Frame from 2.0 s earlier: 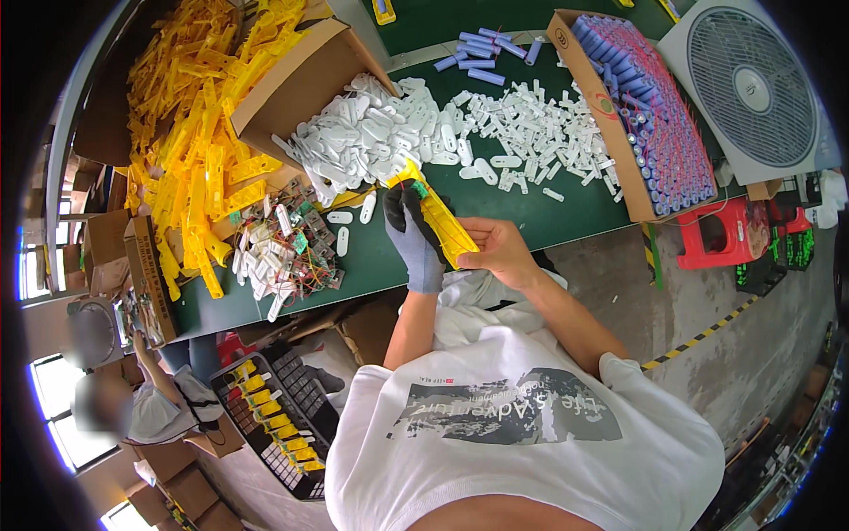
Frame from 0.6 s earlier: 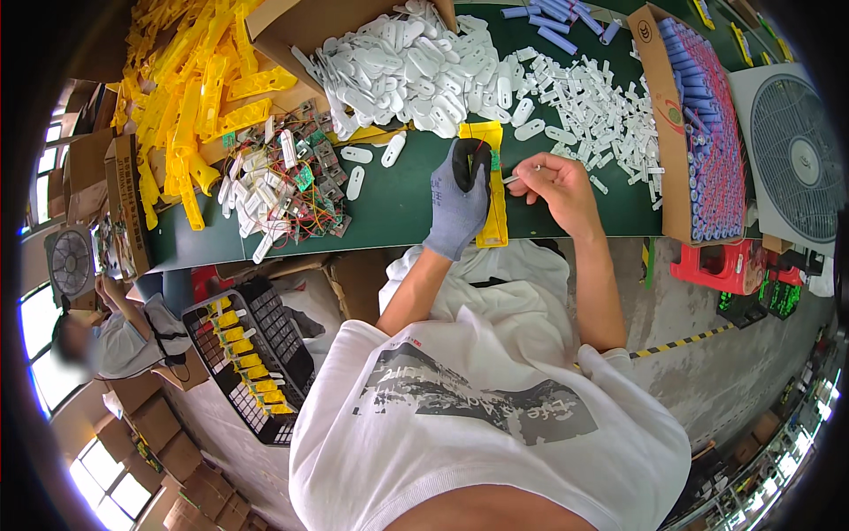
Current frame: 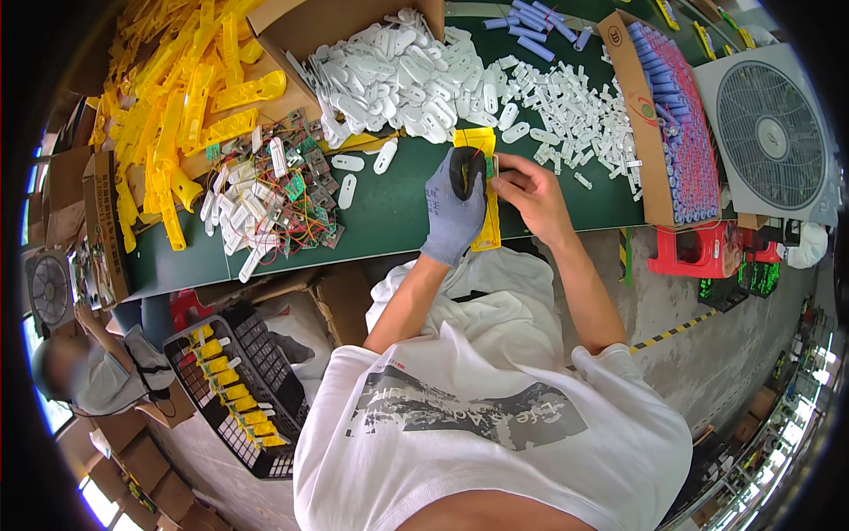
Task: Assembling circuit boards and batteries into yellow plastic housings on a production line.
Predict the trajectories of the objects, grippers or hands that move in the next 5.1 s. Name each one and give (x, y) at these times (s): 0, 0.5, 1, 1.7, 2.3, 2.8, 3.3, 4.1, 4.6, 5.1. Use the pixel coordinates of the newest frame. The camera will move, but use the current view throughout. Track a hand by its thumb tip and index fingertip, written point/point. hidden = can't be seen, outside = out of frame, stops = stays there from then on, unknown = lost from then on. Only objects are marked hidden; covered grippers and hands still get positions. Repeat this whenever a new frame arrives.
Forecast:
yellow plastic housing: (487, 190) (488, 189) (484, 188) (396, 161) (425, 171) (447, 188) (482, 185) (466, 186) (465, 189) (472, 186)
purple cylindrical battery: hidden hidden hidden hidden hidden hidden (545, 41) (478, 184) stops
left hand: (480, 168)/(477, 159) (477, 174)/(479, 158) (474, 165)/(474, 154) (390, 184)/(346, 145) (425, 207)/(429, 173) (422, 191)/(425, 175) (450, 200)/(450, 189) (435, 200)/(437, 184) (440, 202)/(442, 189) (447, 203)/(451, 188)
right hand: (492, 183)/(488, 161) (493, 182)/(492, 152) (486, 196)/(490, 151) (491, 213)/(493, 174) (459, 204)/(464, 194) (474, 209)/(473, 176) (531, 65)/(534, 59) (481, 197)/(481, 180) (485, 202)/(486, 187) (497, 195)/(484, 182)

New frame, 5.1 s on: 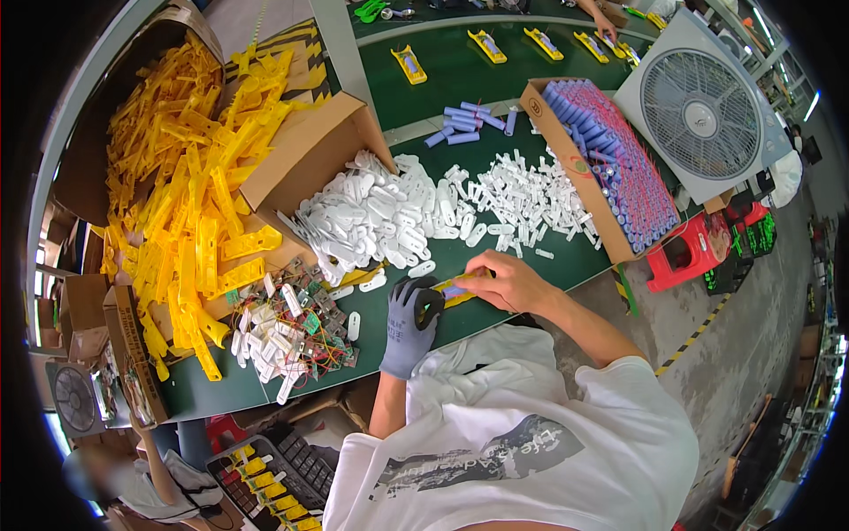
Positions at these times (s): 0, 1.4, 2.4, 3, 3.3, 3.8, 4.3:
yellow plastic housing: (447, 295) (344, 84) (366, 41) stops
purple cylindrical battery: (455, 291) (362, 80) (287, 116) hidden hidden hidden hidden
yellow plastic housing: hidden hidden (174, 260) (353, 403) (338, 370) (398, 324) (393, 303)
green circuit board with wired white LED strip: hidden hidden hidden (265, 292) (260, 267) (356, 182) (498, 210)
left hand: (436, 311)/(434, 298) (364, 345)/(337, 332) (174, 264)/(158, 259) (359, 407)/(328, 400) (336, 372)/(312, 358) (382, 327)/(379, 284) (368, 307)/(380, 278)
right hand: (473, 293)/(458, 286) (352, 93)/(359, 78) (346, 178)/(339, 170) (276, 307)/(268, 286) (262, 268)/(260, 256) (361, 185)/(347, 168) (498, 216)/(487, 199)

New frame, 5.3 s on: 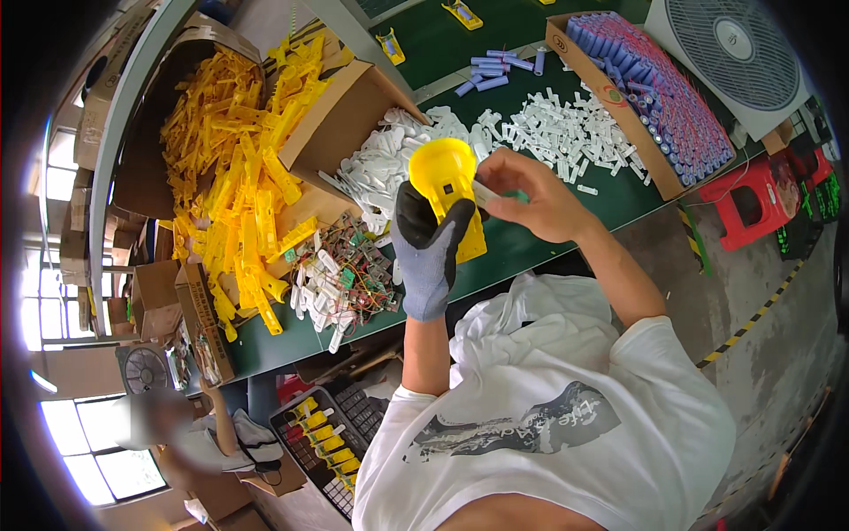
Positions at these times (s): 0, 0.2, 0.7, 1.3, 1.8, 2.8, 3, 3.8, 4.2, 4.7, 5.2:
yellow plastic housing: (451, 196) (485, 230) (413, 175) (439, 202) (444, 160) (473, 191) (483, 200) (495, 210) stops
green circuit board with wired white LED strip: hidden hidden (529, 247) hidden hidden (483, 161) (476, 173) (494, 195) (500, 195) (503, 195) (491, 192)
left hand: (465, 207)/(437, 182) (484, 254)/(471, 217) (422, 178)/(405, 161) (420, 200)/(409, 170) (419, 144)/(430, 128) (462, 169)/(470, 166) (474, 180)/(481, 175) (464, 190)/(494, 191) (475, 191)/(500, 197) stops
right hand: (499, 193)/(489, 173) (482, 193)/(465, 229) (512, 210)/(508, 220) (488, 200)/(475, 184) (509, 227)/(499, 211) (494, 170)/(491, 148) (492, 181)/(479, 163) (505, 196)/(497, 182) (509, 193)/(502, 181) (512, 196)/(506, 182) (521, 179)/(515, 171)

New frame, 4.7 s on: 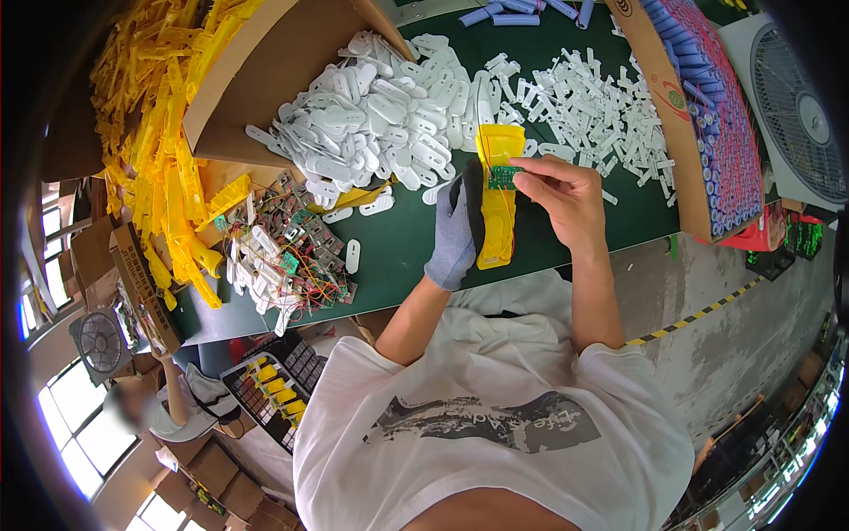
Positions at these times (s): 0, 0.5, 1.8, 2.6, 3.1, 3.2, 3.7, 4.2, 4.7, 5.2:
yellow plastic housing: (497, 196) (490, 193) (465, 213) (460, 215) (466, 220) (470, 218) (480, 209) (475, 203) (482, 195) (487, 197)
green circuit board with wired white LED strip: (504, 177) (488, 168) (461, 191) (455, 191) (463, 190) (470, 190) (464, 193) (460, 180) (482, 171) (470, 177)
small white plastic clip: hidden hidden (503, 121) (516, 164) (484, 199) (490, 198) (505, 190) (530, 173) (516, 195) (510, 183)
left hand: (472, 167)/(499, 179) (476, 168)/(498, 172) (451, 187)/(451, 178) (448, 183)/(450, 180) (456, 189)/(457, 182) (464, 191)/(465, 181) (471, 196)/(457, 171) (470, 177)/(467, 167) (469, 167)/(476, 158) (481, 174)/(482, 161)
right hand: (516, 181)/(512, 160) (535, 164)/(529, 149) (497, 141)/(503, 129) (506, 177)/(522, 173) (485, 206)/(490, 202) (487, 204)/(492, 200) (501, 196)/(496, 178) (519, 187)/(516, 170) (508, 198)/(499, 196) (505, 185)/(503, 173)

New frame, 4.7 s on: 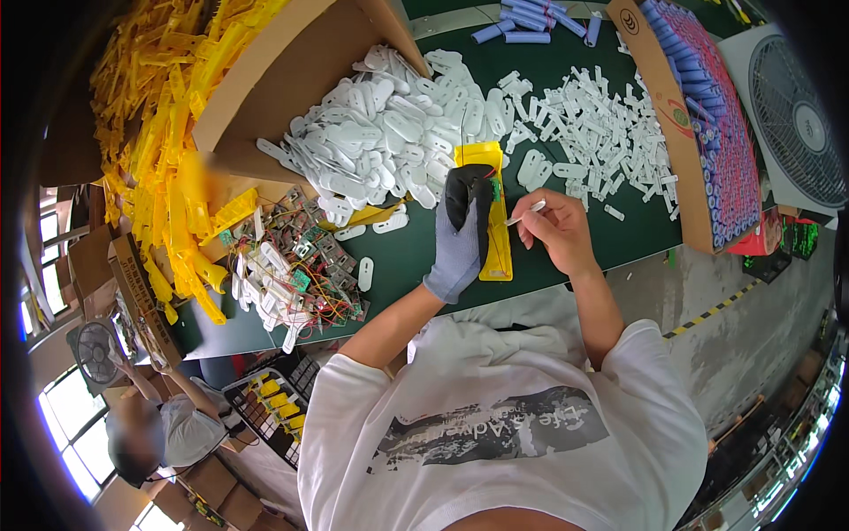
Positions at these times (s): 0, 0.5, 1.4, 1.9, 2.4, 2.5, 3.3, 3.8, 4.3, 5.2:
yellow plastic housing: (494, 212) (499, 214) (497, 212) (509, 213) (464, 180) (460, 193) (509, 199) (511, 199) (513, 196) (515, 194)
green circuit board with wired white LED strip: (494, 189) (482, 195) (492, 193) (506, 196) (506, 190) (507, 189) (508, 180) (514, 183) (514, 179) (483, 179)
small white plastic clip: (527, 212) (521, 201) (510, 196) (522, 196) (534, 165) (525, 181) (531, 206) (525, 182) (525, 176) (526, 174)
left hand: (481, 185)/(487, 175) (492, 192)/(493, 179) (495, 198)/(493, 182) (508, 198)/(504, 186) (473, 208)/(460, 169) (458, 195)/(452, 167) (502, 183)/(503, 166) (506, 188)/(506, 170) (511, 186)/(510, 169) (514, 186)/(514, 170)
right hand: (519, 215)/(510, 213) (517, 203)/(514, 190) (511, 212)/(509, 179) (522, 213)/(522, 177) (534, 187)/(533, 154) (534, 192)/(523, 169) (529, 200)/(531, 205) (516, 199)/(519, 167) (523, 195)/(523, 168) (530, 192)/(526, 166)

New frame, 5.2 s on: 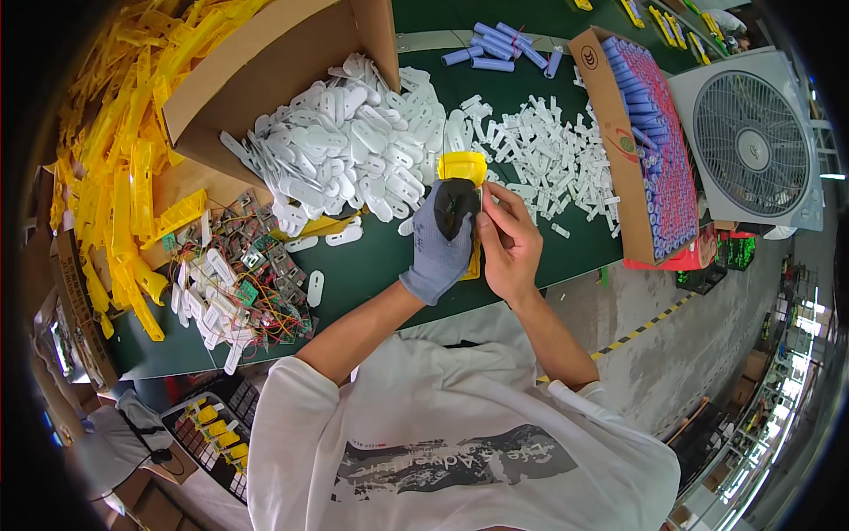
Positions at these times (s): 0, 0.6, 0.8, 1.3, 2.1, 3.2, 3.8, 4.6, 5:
yellow plastic housing: (468, 215) (431, 220) (429, 220) (473, 242) (464, 239) (454, 248) (456, 253) (440, 272) (442, 271)
green circuit board with wired white LED strip: (441, 199) (419, 198) (408, 207) hidden hidden hidden (433, 262) hidden hidden
purple cylindrical battery: hidden hidden hidden hidden (480, 71) (469, 246) (471, 251) (455, 272) (457, 270)
left hand: (467, 208)/(468, 192) (425, 202)/(357, 171) (397, 240)/(329, 212) (459, 264)/(469, 247) (445, 262)/(451, 246) (436, 262)/(439, 246) (446, 266)/(451, 242) (434, 296)/(435, 259) (438, 297)/(439, 258)
right hand: (484, 214)/(481, 188) (460, 281)/(469, 214) (466, 263)/(475, 214) (496, 268)/(494, 229) (481, 76)/(480, 61) (481, 253)/(476, 240) (491, 219)/(495, 206) (483, 193)/(487, 186) (486, 191)/(488, 183)

